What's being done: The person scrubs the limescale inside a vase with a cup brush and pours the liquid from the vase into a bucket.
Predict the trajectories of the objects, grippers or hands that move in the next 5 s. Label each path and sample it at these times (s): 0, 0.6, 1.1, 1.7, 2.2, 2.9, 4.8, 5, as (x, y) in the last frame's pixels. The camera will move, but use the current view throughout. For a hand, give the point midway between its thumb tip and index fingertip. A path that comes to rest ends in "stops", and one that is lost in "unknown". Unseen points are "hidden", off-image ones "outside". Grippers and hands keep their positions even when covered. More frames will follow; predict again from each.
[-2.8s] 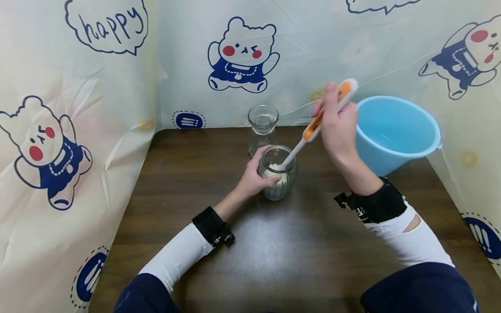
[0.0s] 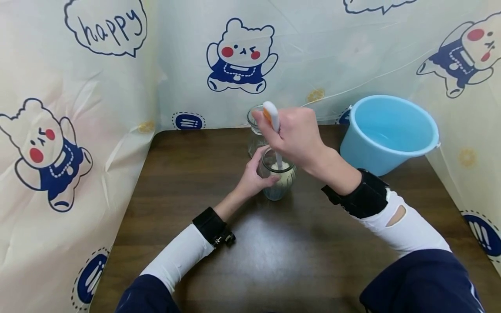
white and orange cup brush: (277, 148) (273, 144) (270, 145) (279, 154) (280, 154) (283, 142) (410, 112) (376, 146)
right hand: (260, 129) (265, 124) (266, 124) (268, 131) (266, 135) (272, 124) (423, 59) (367, 110)

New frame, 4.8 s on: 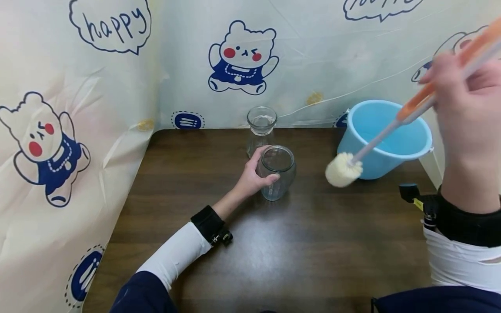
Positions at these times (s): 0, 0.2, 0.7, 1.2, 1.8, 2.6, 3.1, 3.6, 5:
white and orange cup brush: (407, 115) (374, 147) (353, 192) (358, 214) (364, 225) stops
rounded glass vase: (276, 173) (276, 173) (276, 173) (276, 173) (276, 172) (275, 173) (276, 173) (276, 173) (325, 171)
left hand: (269, 161) (268, 161) (268, 161) (268, 161) (268, 161) (269, 160) (264, 158) (232, 156) (224, 172)
right hand: (419, 66) (366, 113) (330, 162) (326, 184) (328, 192) (326, 186) (294, 170) (279, 164) (321, 162)

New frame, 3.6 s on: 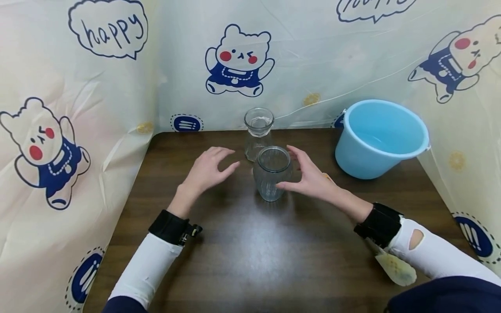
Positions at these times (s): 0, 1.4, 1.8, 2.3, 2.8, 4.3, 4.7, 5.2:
rounded glass vase: (272, 174) (320, 170) (406, 163) (439, 132) (470, 104) (414, 111) (428, 110) (433, 139)
left hand: (229, 157) (222, 173) (221, 172) (221, 173) stops
right hand: (275, 165) (316, 162) (408, 149) unknown

